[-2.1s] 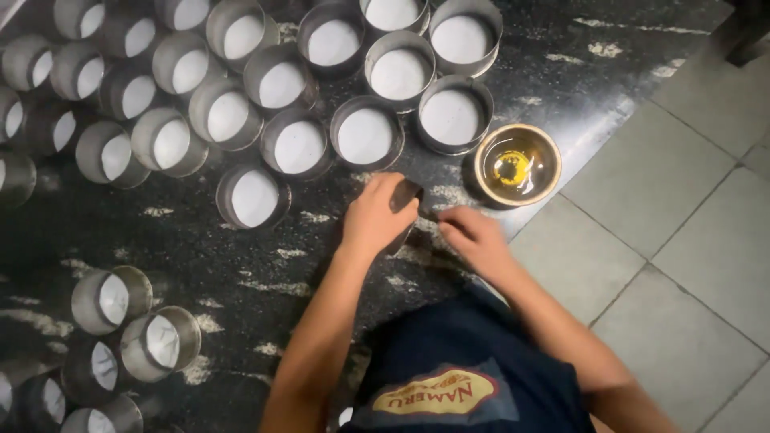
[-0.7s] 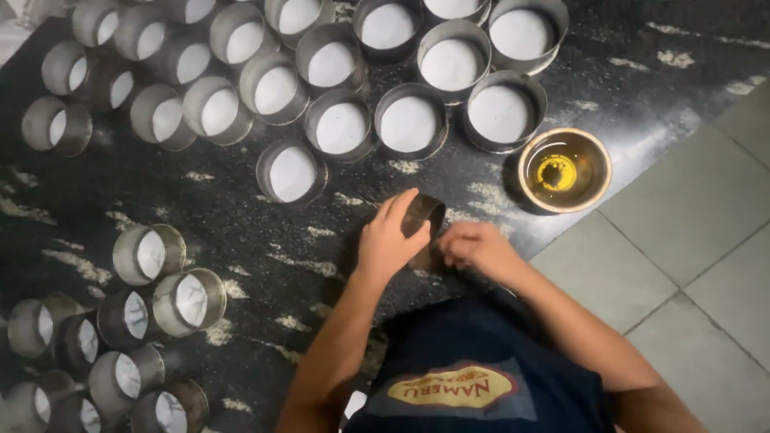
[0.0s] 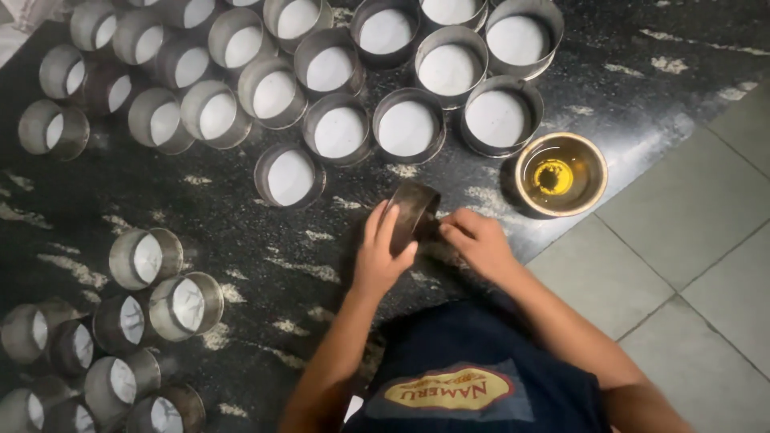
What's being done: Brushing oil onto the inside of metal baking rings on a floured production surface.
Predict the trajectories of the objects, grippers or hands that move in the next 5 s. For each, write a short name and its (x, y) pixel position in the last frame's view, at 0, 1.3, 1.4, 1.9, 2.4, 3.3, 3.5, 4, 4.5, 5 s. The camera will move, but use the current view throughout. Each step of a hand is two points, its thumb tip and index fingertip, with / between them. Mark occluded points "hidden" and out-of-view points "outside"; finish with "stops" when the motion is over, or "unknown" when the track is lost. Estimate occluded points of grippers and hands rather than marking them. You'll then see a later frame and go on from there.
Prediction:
oil brush: (437, 224) (559, 188) (560, 189) (570, 186) (534, 203) (450, 240) (460, 221) (442, 247) (444, 242) (444, 231)
dark paper-lined metal baking ring: (411, 216) (240, 284) stops
dark paper-lined metal baking ring: (289, 177) (289, 177) (289, 177) (352, 218) (422, 208) (434, 219) (439, 213) (425, 228) (419, 238) (415, 225)
left hand: (413, 244)/(389, 207) (275, 219)/(268, 219) (281, 203)/(296, 210) (333, 246)/(342, 257) (421, 208)/(402, 174) (439, 226)/(428, 194) (438, 233)/(427, 193) (433, 225)/(418, 190) (426, 224)/(409, 199) (428, 232)/(405, 204)
right hand: (447, 235)/(444, 232) (571, 206)/(572, 203) (576, 210)/(579, 206) (584, 217)/(588, 211) (553, 222)/(551, 214) (461, 243)/(460, 244) (467, 235)/(464, 232) (456, 250)/(451, 250) (452, 250)/(453, 248) (454, 247)/(453, 240)

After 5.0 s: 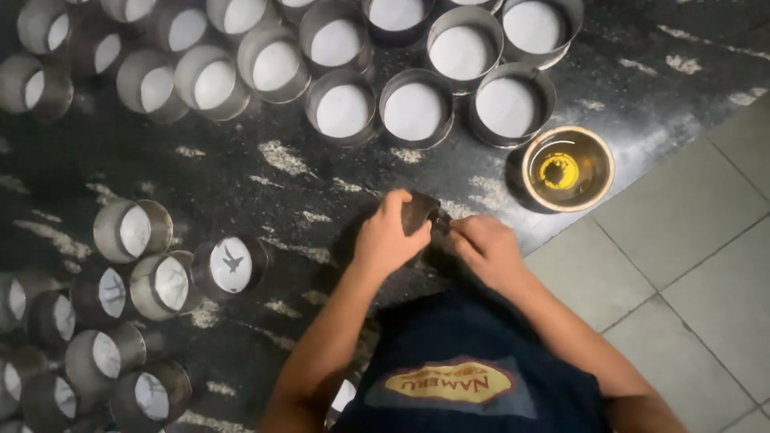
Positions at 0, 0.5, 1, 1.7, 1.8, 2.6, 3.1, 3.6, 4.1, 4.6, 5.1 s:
oil brush: (444, 225) (444, 236) (447, 224) (489, 209) (530, 204) (560, 197) (587, 186) (464, 210) (444, 239) (445, 218) (428, 238)
dark paper-lined metal baking ring: (417, 218) (411, 220) (360, 250) (194, 284) (181, 287) (193, 292) stops
grey paper-lined metal baking ring: (342, 108) (342, 108) (342, 108) (342, 108) (342, 108) (342, 146) (380, 193) (446, 199) (428, 213) (426, 207) (410, 218)
left hand: (428, 225)/(406, 195) (423, 238)/(396, 211) (338, 248)/(330, 234) (162, 272)/(143, 276) (170, 249)/(153, 251) (326, 172)/(336, 184) (352, 208)/(345, 215) (450, 197)/(437, 164) (437, 225)/(418, 187) (425, 225)/(408, 189) (415, 226)/(397, 192)
right hand: (453, 241)/(452, 235) (456, 235)/(454, 233) (483, 227)/(475, 225) (519, 219)/(514, 215) (547, 214)/(545, 210) (571, 217)/(572, 211) (604, 220)/(609, 214) (474, 229)/(477, 219) (457, 242)/(454, 241) (453, 230)/(453, 228) (441, 245)/(437, 245)

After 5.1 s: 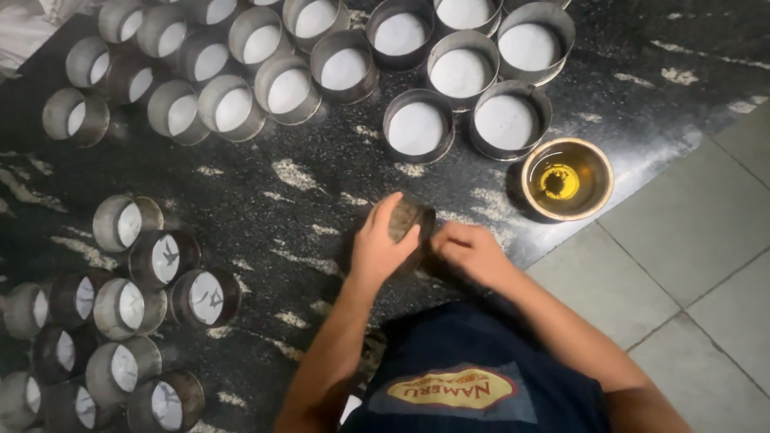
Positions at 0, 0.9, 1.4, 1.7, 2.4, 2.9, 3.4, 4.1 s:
oil brush: (431, 244) (435, 240) (451, 228) (547, 209) (565, 202) (573, 198) (496, 212) (470, 224)
dark paper-lined metal baking ring: (205, 297) (205, 297) (205, 297) (196, 299) (188, 309) stops
grey paper-lined metal baking ring: (410, 223) (412, 234) (352, 246) (253, 298) (248, 307) stops
dark paper-lined metal baking ring: (419, 126) (419, 126) (419, 126) (419, 126) (418, 135) (397, 199) (441, 205) (447, 208)
left hand: (417, 232)/(399, 200) (421, 248)/(391, 223) (321, 256)/(311, 246) (215, 309)/(193, 312) (416, 169)/(410, 161) (374, 217)/(362, 219) (437, 193)/(423, 170) (456, 224)/(436, 190)
right hand: (444, 251)/(440, 251) (445, 251)/(444, 247) (482, 233)/(475, 232) (562, 223)/(564, 218) (574, 226)/(579, 218) (590, 223)/(594, 218) (523, 224)/(520, 218) (482, 240)/(477, 236)

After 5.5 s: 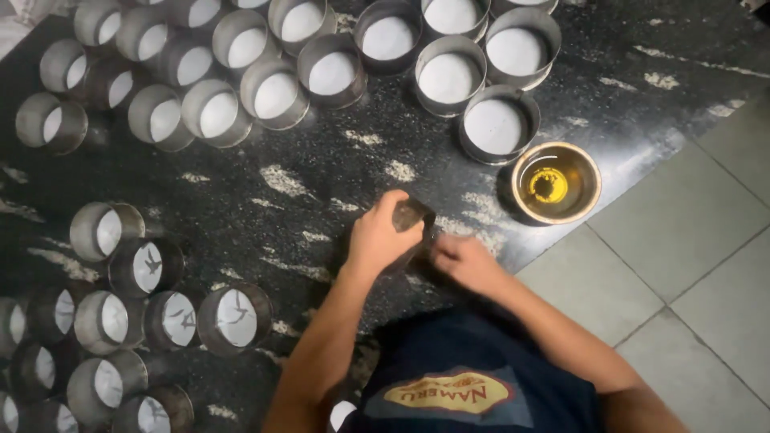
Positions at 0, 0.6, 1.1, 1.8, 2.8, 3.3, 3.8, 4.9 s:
oil brush: (430, 247) (422, 247) (413, 252) (480, 237) (558, 206) (557, 205) (555, 203) (474, 226)
grey paper-lined metal baking ring: (235, 319) (235, 319) (235, 319) (218, 325) (172, 358) stops
dark paper-lined metal baking ring: (410, 226) (399, 230) (383, 243) (273, 290) (204, 303) stops
silver paper-lined metal baking ring: (499, 125) (499, 125) (499, 125) (499, 125) (500, 128) (409, 206) (425, 203) (453, 205)
left hand: (421, 228)/(404, 197) (406, 238)/(385, 205) (393, 260)/(361, 235) (250, 306)/(218, 306) (482, 169)/(480, 147) (385, 218)/(370, 216) (406, 203)/(392, 199) (468, 206)/(458, 176)
right hand: (441, 255)/(440, 248) (432, 253)/(431, 246) (425, 261)/(421, 262) (513, 242)/(505, 241) (574, 234)/(577, 227) (569, 226)/(572, 219) (574, 227)/(577, 222) (483, 237)/(481, 231)

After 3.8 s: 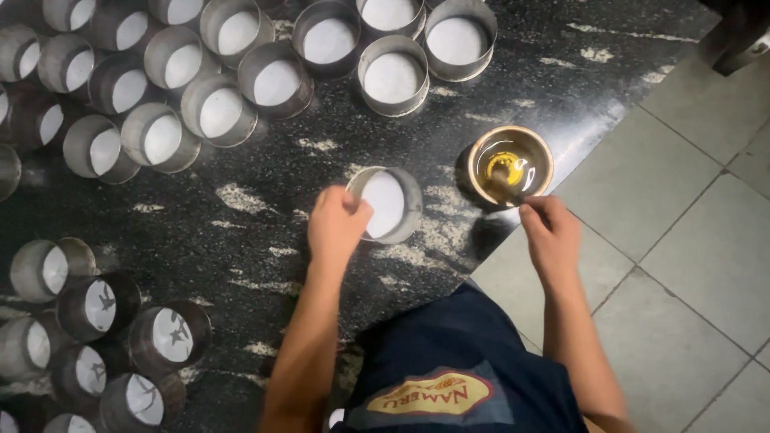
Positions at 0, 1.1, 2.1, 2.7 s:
oil brush: (508, 188) (434, 220) (413, 244) (410, 243)
silver paper-lined metal baking ring: (384, 204) (410, 203) (386, 224) (382, 224)
left hand: (364, 207)/(351, 205) (424, 202)/(411, 174) (395, 239)/(372, 205) (386, 245)/(361, 209)
right hand: (528, 208)/(531, 203) (444, 230)/(442, 224) (424, 248)/(420, 246) (421, 246)/(419, 247)

